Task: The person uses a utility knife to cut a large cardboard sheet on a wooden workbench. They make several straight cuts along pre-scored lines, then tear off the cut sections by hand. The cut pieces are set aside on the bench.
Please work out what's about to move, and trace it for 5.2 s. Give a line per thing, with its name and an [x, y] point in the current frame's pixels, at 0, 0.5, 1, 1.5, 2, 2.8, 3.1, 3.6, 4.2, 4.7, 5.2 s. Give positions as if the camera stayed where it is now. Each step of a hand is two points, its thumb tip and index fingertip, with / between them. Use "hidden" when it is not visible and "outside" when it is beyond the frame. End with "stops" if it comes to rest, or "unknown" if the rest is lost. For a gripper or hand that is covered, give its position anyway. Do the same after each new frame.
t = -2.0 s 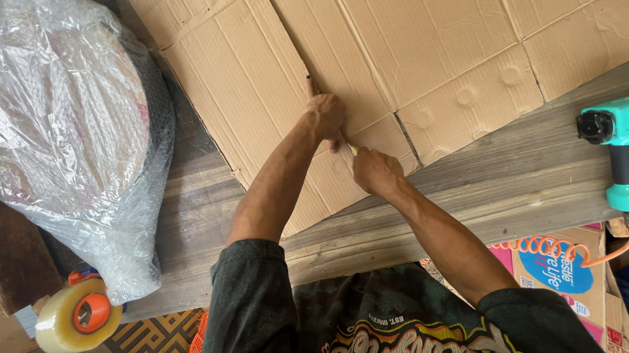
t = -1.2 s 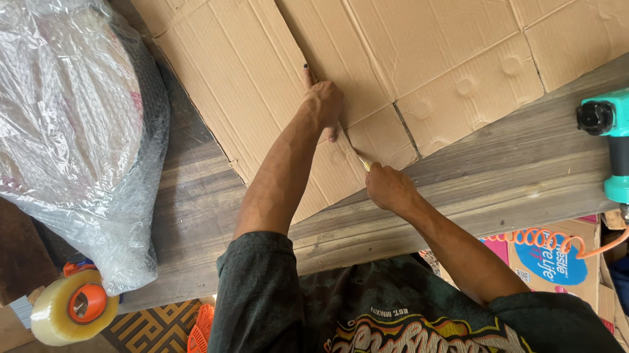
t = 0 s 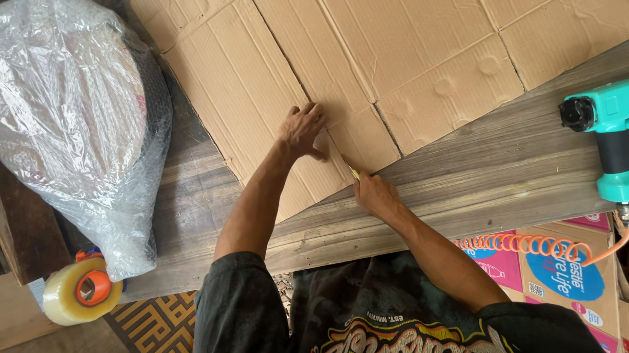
yellow utility knife: [356, 175] [352, 172] [355, 175] [358, 179] [359, 179] [365, 187] [387, 188] [419, 160] [412, 152] [380, 141] [378, 143]
large cardboard sheet: [378, 64] [379, 66] [377, 74] [379, 88] [377, 86] [378, 89] [379, 87] [383, 80] [381, 75] [365, 78] [360, 78]
left hand: [321, 160]/[323, 122] [330, 178]/[328, 139] [337, 154]/[335, 144] [333, 147]/[335, 149] [336, 180]/[328, 142] [336, 180]/[326, 140] [338, 179]/[329, 139] [336, 163]/[335, 141] [382, 174]/[361, 159] [340, 161]/[313, 146] [356, 175]/[340, 164]
right hand: [354, 184]/[364, 186] [353, 179]/[361, 183] [355, 184]/[364, 187] [361, 188]/[367, 187] [363, 188]/[369, 190] [370, 196]/[376, 197] [381, 194]/[382, 199] [401, 166]/[410, 161] [402, 155]/[403, 164] [380, 151]/[383, 151] [370, 145]/[373, 149]

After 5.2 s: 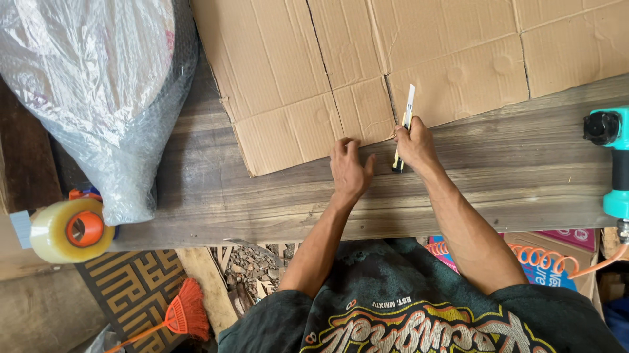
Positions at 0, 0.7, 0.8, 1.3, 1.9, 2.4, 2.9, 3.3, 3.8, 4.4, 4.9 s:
yellow utility knife: [404, 127] [386, 133] [384, 136] [377, 131] [375, 131] [374, 132] [372, 134] [371, 135] [369, 136] [372, 129] [366, 134]
left hand: [375, 158]/[361, 144] [355, 150]/[348, 155] [354, 148]/[352, 150] [349, 145]/[356, 151] [350, 143]/[358, 149] [351, 143]/[358, 149] [352, 134]/[356, 147] [354, 134]/[356, 149] [354, 136]/[355, 148] stops
right hand: [397, 129]/[398, 133] [385, 140]/[386, 143] [384, 137]/[383, 140] [378, 129]/[389, 135] [376, 131]/[389, 131] [384, 133]/[391, 130] [382, 135]/[388, 132] [382, 135]/[387, 134] [378, 135]/[383, 140] [382, 127]/[389, 131] [377, 131]/[380, 131]

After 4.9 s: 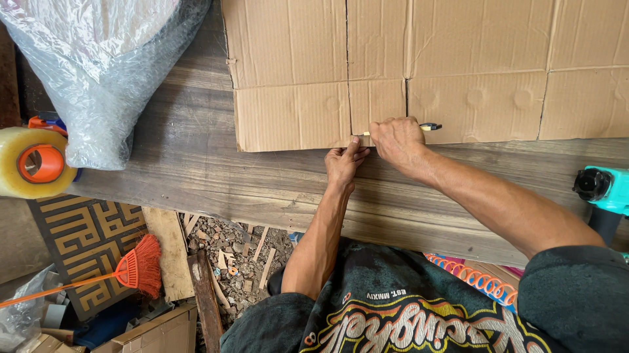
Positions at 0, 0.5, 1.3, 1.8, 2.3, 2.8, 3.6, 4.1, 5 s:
yellow utility knife: [371, 133] [381, 133] [387, 134] [387, 133] [385, 136] [390, 132] [394, 133] [394, 135] [404, 135]
large cardboard sheet: [425, 64] [424, 69] [425, 70] [424, 67] [424, 68] [425, 59] [429, 63] [427, 64] [437, 64]
left hand: [359, 136]/[359, 143] [357, 137]/[357, 144] [354, 139]/[354, 144] [374, 141]/[381, 149] [372, 142]/[381, 157] [373, 140]/[382, 155] [373, 140]/[381, 155] [373, 141]/[382, 155] [384, 141]/[395, 153]
right hand: [382, 134]/[385, 135] [395, 137]/[396, 140] [399, 135]/[404, 141] [401, 133]/[407, 137] [397, 137]/[401, 138] [405, 132]/[410, 138] [412, 134]/[413, 136] [411, 136]/[409, 137] [417, 138]/[422, 140]

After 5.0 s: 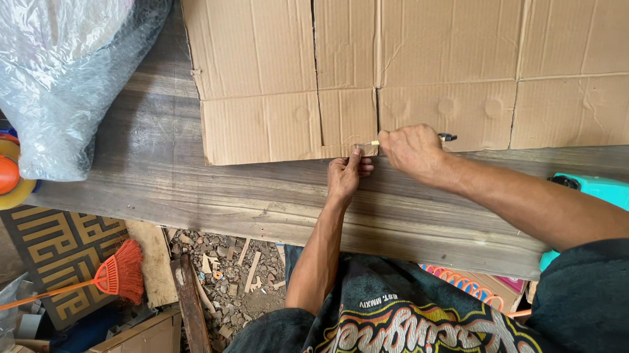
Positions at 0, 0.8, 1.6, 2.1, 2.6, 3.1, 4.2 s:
yellow utility knife: [377, 142] [382, 143] [388, 144] [390, 145] [393, 147] [405, 146] [381, 160]
large cardboard sheet: [408, 71] [409, 71] [412, 75] [423, 73] [467, 72] stops
cardboard panel with narrow tab: hidden hidden hidden hidden [250, 75] [248, 75] [140, 204]
left hand: [357, 149]/[369, 161] [358, 149]/[368, 160] [358, 150]/[370, 160] [358, 151]/[370, 160] [351, 150]/[359, 157] [305, 148]/[289, 145] [327, 179]/[296, 150]
right hand: [390, 145]/[395, 148] [396, 146]/[398, 149] [406, 148]/[410, 150] [403, 148]/[404, 150] [406, 153]/[411, 157] [397, 162]/[403, 153] [232, 165]/[227, 132]

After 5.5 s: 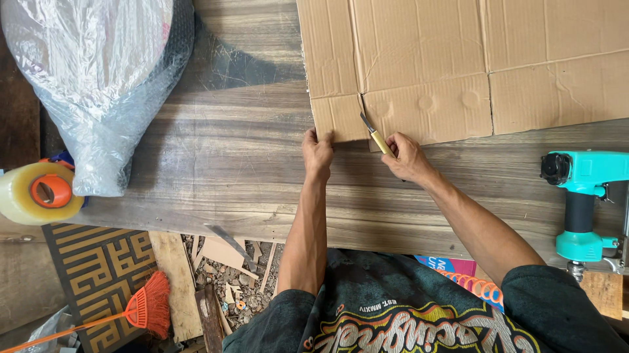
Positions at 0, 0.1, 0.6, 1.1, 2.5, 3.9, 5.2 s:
yellow utility knife: [379, 141] [379, 144] [375, 167] [473, 133] [540, 98] [392, 142] [355, 181]
large cardboard sheet: [462, 64] [462, 61] [460, 58] [471, 48] [510, 4] [406, 42] [384, 31]
left hand: [330, 129]/[321, 125] [327, 132]/[322, 128] [322, 136]/[319, 134] [329, 122]/[322, 119] [372, 82]/[370, 82] [311, 143]/[317, 157] [286, 86]/[289, 89]
right hand: [385, 157]/[388, 147] [383, 160]/[385, 149] [383, 174]/[381, 165] [456, 144]/[477, 129] [511, 88]/[526, 86] [365, 147]/[391, 117] [339, 78]/[333, 72]

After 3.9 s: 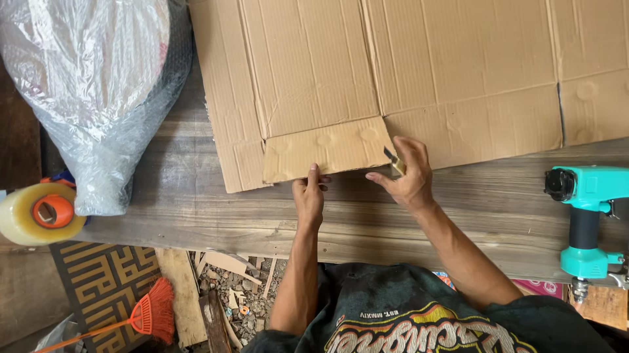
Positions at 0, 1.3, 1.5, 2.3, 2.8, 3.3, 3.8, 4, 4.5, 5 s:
yellow utility knife: [398, 165] [360, 199] [360, 199] [360, 199] [360, 199] [360, 199] [360, 199] [360, 199] [360, 199] [352, 203]
large cardboard sheet: [413, 74] [393, 58] [392, 57] [385, 53] [383, 60] [379, 59] [368, 79] [360, 88] [360, 105] [379, 105]
left hand: [316, 166]/[322, 178] [289, 106]/[293, 109] [291, 104]/[293, 104] [295, 103]/[296, 86] [304, 115]/[300, 86] [315, 128]/[304, 95] [316, 136]/[306, 107] [316, 148]/[301, 120] [291, 182]/[261, 165] [289, 183]/[280, 185]
right hand: [370, 169]/[397, 139] [342, 98]/[337, 92] [342, 96]/[342, 93] [341, 93]/[344, 88] [356, 96]/[361, 94] [317, 97]/[345, 93] [320, 114]/[349, 105] [315, 132]/[348, 113] [330, 188]/[346, 152] [354, 210]/[356, 205]

